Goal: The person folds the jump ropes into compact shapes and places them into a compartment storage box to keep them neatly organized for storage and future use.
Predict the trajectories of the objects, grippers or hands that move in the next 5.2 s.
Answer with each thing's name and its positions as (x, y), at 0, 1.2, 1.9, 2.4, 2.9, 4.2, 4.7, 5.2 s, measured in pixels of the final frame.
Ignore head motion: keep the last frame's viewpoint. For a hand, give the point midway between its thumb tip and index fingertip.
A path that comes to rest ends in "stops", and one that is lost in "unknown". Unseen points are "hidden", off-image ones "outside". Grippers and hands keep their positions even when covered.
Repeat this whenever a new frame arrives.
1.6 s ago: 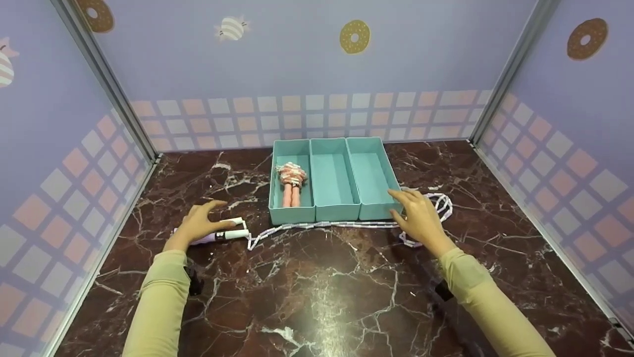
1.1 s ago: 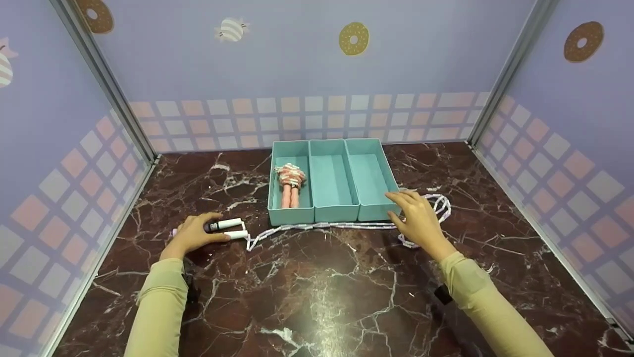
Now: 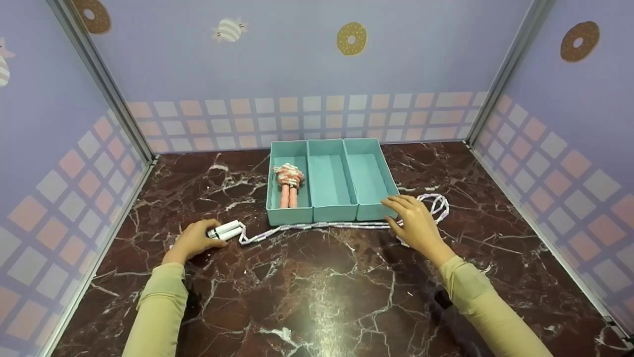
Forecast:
purple and white jump rope: (220, 234) (231, 240) (265, 239) (284, 230) (301, 220) (288, 209) (290, 214) (298, 232)
left hand: (223, 233) (240, 235) (276, 227) (294, 219) (311, 205) (294, 188) (294, 199) (308, 226)
right hand: (381, 204) (369, 206) (359, 204) (346, 201) (327, 206) (330, 225) (335, 227) (337, 233)

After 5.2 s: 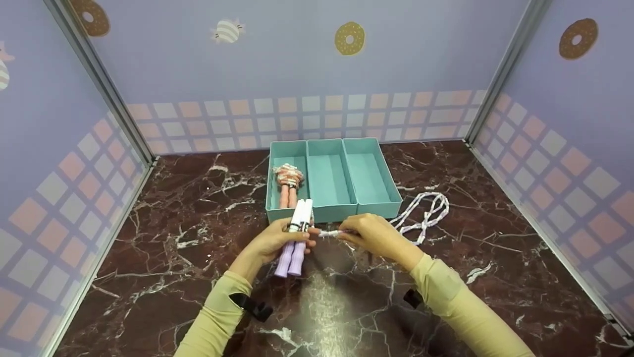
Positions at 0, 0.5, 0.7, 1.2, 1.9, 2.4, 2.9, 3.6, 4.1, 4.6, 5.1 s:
purple and white jump rope: (297, 232) (303, 238) (308, 242) (314, 248) (319, 250) (323, 251) (323, 251) (323, 256) (328, 258) (326, 246) (323, 228)
left hand: (308, 226) (311, 235) (316, 238) (326, 248) (328, 247) (326, 255) (325, 256) (324, 261) (325, 262) (328, 250) (324, 236)
right hand: (336, 232) (335, 236) (330, 238) (319, 238) (314, 235) (321, 238) (325, 238) (332, 241) (331, 238) (332, 231) (337, 231)

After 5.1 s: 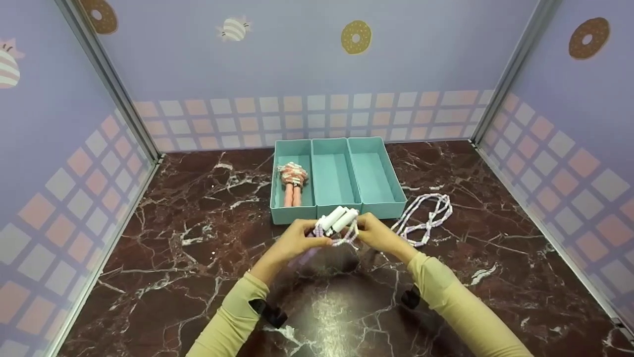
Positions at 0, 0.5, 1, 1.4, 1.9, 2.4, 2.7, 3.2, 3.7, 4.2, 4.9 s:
purple and white jump rope: (327, 227) (315, 212) (313, 211) (319, 219) (329, 242) (344, 262) (345, 264) (343, 252) (344, 248) (341, 237) (325, 213)
left hand: (328, 235) (319, 217) (313, 210) (318, 222) (328, 245) (334, 262) (334, 265) (341, 253) (341, 252) (337, 239) (324, 216)
right hand: (341, 230) (334, 236) (335, 248) (335, 255) (337, 259) (340, 252) (342, 248) (343, 236) (346, 233) (352, 230) (345, 240)

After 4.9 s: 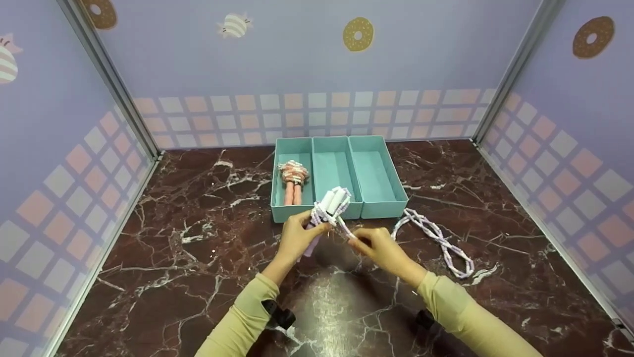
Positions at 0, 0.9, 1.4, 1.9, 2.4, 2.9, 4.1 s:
purple and white jump rope: (326, 212) (331, 220) (339, 232) (355, 263) (358, 262) (350, 240) (322, 203)
left hand: (325, 215) (327, 224) (334, 236) (336, 260) (348, 263) (346, 242) (320, 201)
right hand: (346, 239) (349, 252) (343, 250) (344, 250) (352, 239) (351, 234) (349, 234)

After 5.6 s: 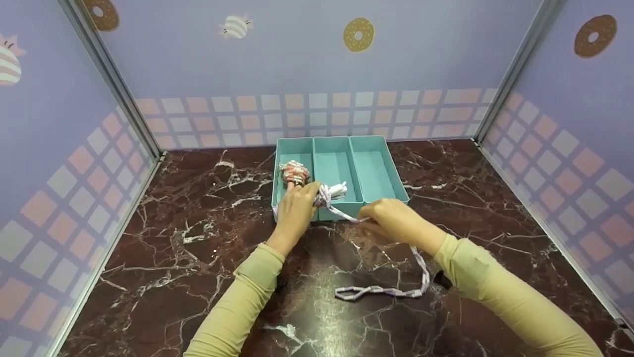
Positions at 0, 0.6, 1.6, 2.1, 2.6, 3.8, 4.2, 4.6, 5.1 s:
purple and white jump rope: (325, 196) (345, 216) (355, 200) (339, 188) (335, 171) (344, 177) (357, 203) (371, 228) (370, 221)
left hand: (315, 191) (331, 208) (347, 200) (335, 188) (330, 170) (333, 175) (345, 199) (360, 226) (364, 219)
right hand: (357, 222) (351, 200) unknown

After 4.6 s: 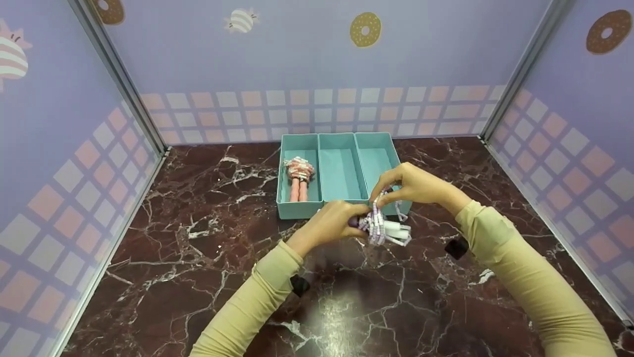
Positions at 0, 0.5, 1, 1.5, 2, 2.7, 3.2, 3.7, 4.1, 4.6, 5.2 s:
purple and white jump rope: (376, 226) (376, 218) (369, 204) (355, 190) (343, 179) (338, 175) (340, 177) (343, 175) (340, 176) (349, 184) (364, 212)
left hand: (365, 224) (370, 216) (360, 202) (350, 189) (340, 183) (334, 179) (335, 180) (336, 179) (331, 180) (335, 182) (347, 203)
right hand: (371, 200) (369, 194) (366, 194) (364, 199) (365, 203) (369, 201) (373, 205) (374, 209) (373, 211) (379, 208) (380, 213)

